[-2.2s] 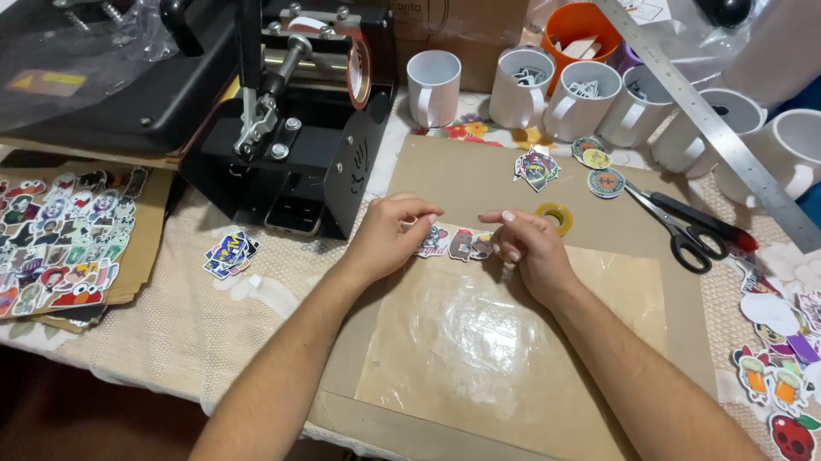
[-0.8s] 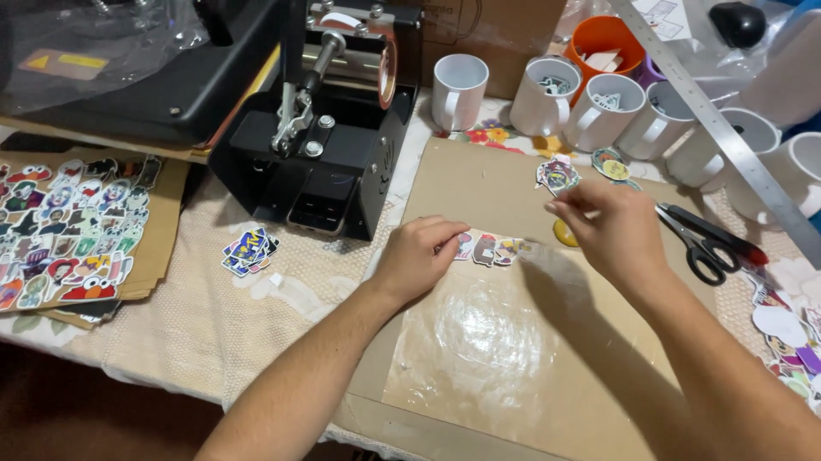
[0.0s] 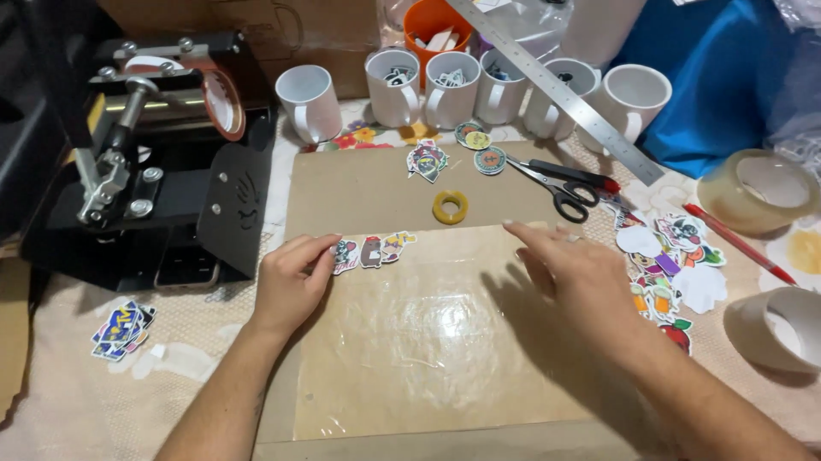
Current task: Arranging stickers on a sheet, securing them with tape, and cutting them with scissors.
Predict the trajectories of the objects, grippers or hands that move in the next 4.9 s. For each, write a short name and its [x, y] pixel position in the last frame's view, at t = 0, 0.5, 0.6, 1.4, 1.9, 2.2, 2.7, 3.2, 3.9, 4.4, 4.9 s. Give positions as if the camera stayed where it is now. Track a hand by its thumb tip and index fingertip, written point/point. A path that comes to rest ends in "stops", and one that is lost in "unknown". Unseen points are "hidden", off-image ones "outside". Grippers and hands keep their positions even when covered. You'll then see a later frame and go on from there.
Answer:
wide brownish packing tape roll: [777, 330] [776, 325] [776, 324] [414, 271] [445, 267] [430, 266] [432, 261] [422, 274] [432, 275] [411, 287] [414, 288]
left hand: [328, 250]/[339, 240] [339, 250]/[350, 241] [342, 249]/[353, 240] [410, 305]/[401, 234] [424, 315]/[412, 285] [422, 313]/[397, 248] [418, 305]/[390, 275] [423, 312]/[389, 276] [415, 308]/[404, 304] [437, 330]/[390, 257] [441, 331]/[391, 268]

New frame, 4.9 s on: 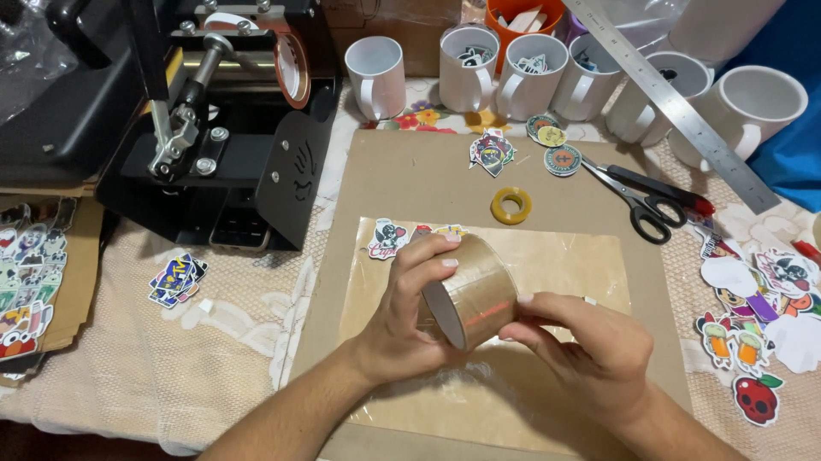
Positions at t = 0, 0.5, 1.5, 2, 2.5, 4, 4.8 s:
left hand: [491, 341]/[450, 267] [494, 341]/[451, 267] [492, 339]/[447, 267] [491, 337]/[449, 267] [492, 335]/[449, 267] [482, 328]/[453, 292] [491, 349]/[433, 256]
right hand: [504, 332]/[524, 313] [508, 328]/[519, 325] [504, 332]/[520, 313] [505, 332]/[521, 313] [507, 326]/[519, 323] [524, 316]/[529, 311] [510, 339]/[513, 305]

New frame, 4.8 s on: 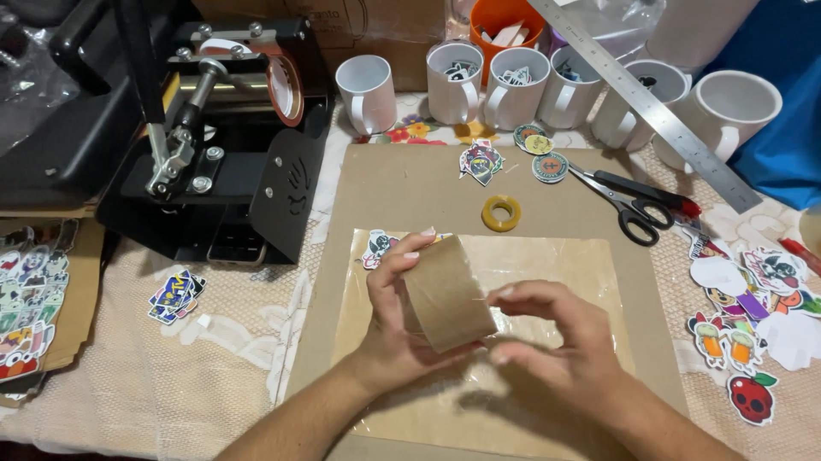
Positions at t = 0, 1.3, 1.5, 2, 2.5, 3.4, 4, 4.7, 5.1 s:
wide brownish packing tape roll: [448, 293] [495, 281] [494, 282] [490, 280] [488, 280] [468, 297] stops
left hand: [479, 352]/[418, 263] [455, 309]/[462, 307] [456, 310]/[455, 307] [460, 307]/[459, 292] [459, 308]/[467, 296] [486, 322]/[469, 282] [482, 316]/[472, 288] [487, 325]/[468, 285] [485, 321]/[467, 284]
right hand: [499, 342]/[501, 309] [487, 338]/[479, 312] [487, 340]/[480, 311] [486, 329]/[479, 309] [485, 330]/[478, 304] [519, 302]/[492, 295] stops

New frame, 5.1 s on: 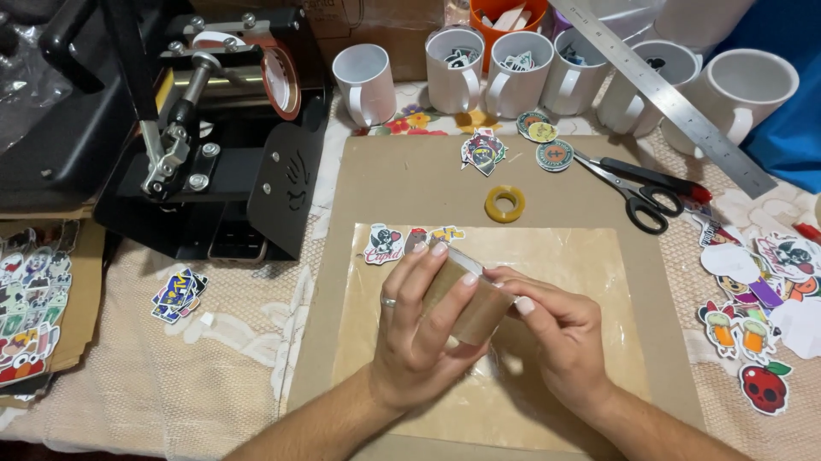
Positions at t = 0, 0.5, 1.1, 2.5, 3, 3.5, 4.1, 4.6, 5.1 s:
wide brownish packing tape roll: [468, 297] [457, 288] [469, 293] [456, 279] [496, 272] [496, 279] [491, 275] [489, 273] [487, 281]
left hand: [486, 316]/[466, 280] [490, 323]/[442, 261] [492, 331]/[455, 260] [463, 330]/[436, 233] [446, 288]/[448, 263] [442, 283]/[443, 287] [455, 290]/[450, 261] [442, 273]/[441, 275] [431, 294]/[438, 292]
right hand: [521, 303]/[497, 289] [512, 302]/[506, 278] [525, 293]/[523, 299] [500, 317]/[491, 278] [480, 324]/[478, 307] [479, 328]/[474, 313] [491, 321]/[490, 302] [481, 320]/[482, 305] [479, 313]/[511, 313]

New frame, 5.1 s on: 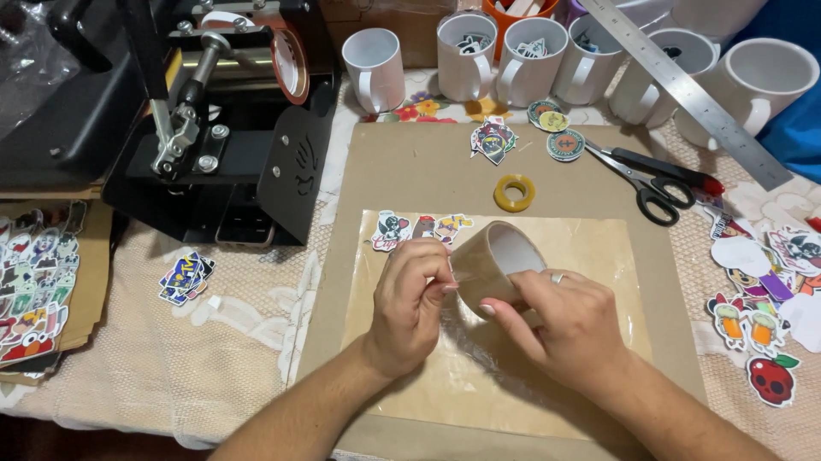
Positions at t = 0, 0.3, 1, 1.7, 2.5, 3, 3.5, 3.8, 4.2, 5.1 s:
wide brownish packing tape roll: [499, 270] [512, 272] [508, 280] [505, 280] [511, 296] [519, 297] [512, 304] [510, 309] [508, 320] [530, 314]
black-handled scissors: [641, 186] [641, 186] [641, 186] [641, 186] [641, 186] [641, 186] [640, 180] [639, 178] [657, 206] [702, 325]
left hand: [443, 281]/[450, 280] [453, 259]/[450, 243] [463, 267]/[469, 266] [460, 261]/[460, 261] [497, 215]/[513, 224] [534, 255]/[541, 250] [518, 227]/[528, 252] [552, 238]/[531, 256] [569, 259]/[544, 263] [575, 239]/[576, 260]
right hand: [490, 302]/[522, 303] [496, 304]/[519, 295] [491, 315]/[512, 302] [490, 316]/[506, 298] [485, 275]/[513, 305] [574, 259]/[540, 269] [668, 207]/[642, 175] [670, 204]/[643, 164] [683, 236]/[660, 195] [681, 388]/[685, 329]

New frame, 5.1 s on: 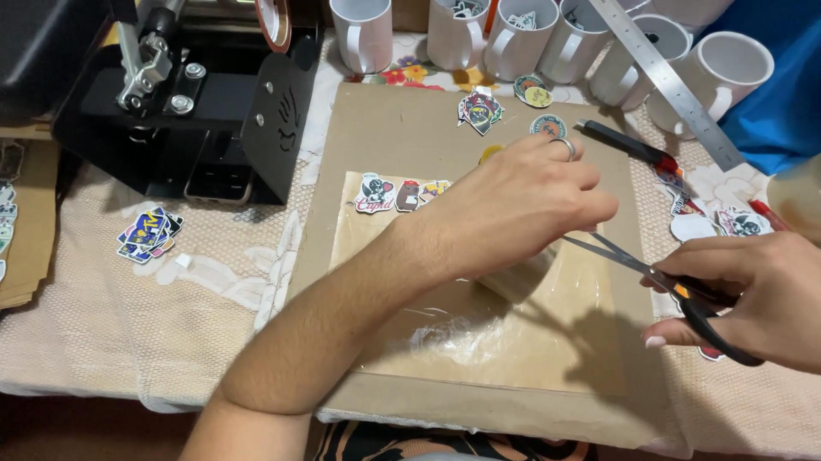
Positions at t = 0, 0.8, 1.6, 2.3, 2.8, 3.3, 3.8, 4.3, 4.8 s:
wide brownish packing tape roll: [518, 273] [512, 274] [518, 269] [527, 264] [529, 254] [521, 242] [510, 249] [501, 237] [498, 239]
black-handled scissors: [670, 286] [655, 277] [653, 257] [658, 250] [674, 264] [571, 248] [566, 232] [648, 250] [630, 228]
left hand: [566, 201]/[566, 221] [576, 202]/[567, 216] [534, 217]/[662, 160] [545, 213]/[630, 135] [554, 211]/[634, 122] [555, 190]/[586, 43] [541, 186]/[619, 20] [550, 185]/[601, 12] [542, 177]/[603, 21]
right hand: [646, 343]/[652, 291] [631, 328]/[631, 279] [636, 299]/[654, 253] [646, 267]/[657, 245] [601, 296]/[638, 284] [527, 260]/[553, 240] [524, 233]/[549, 223] [613, 297]/[625, 251] [624, 284]/[615, 233]

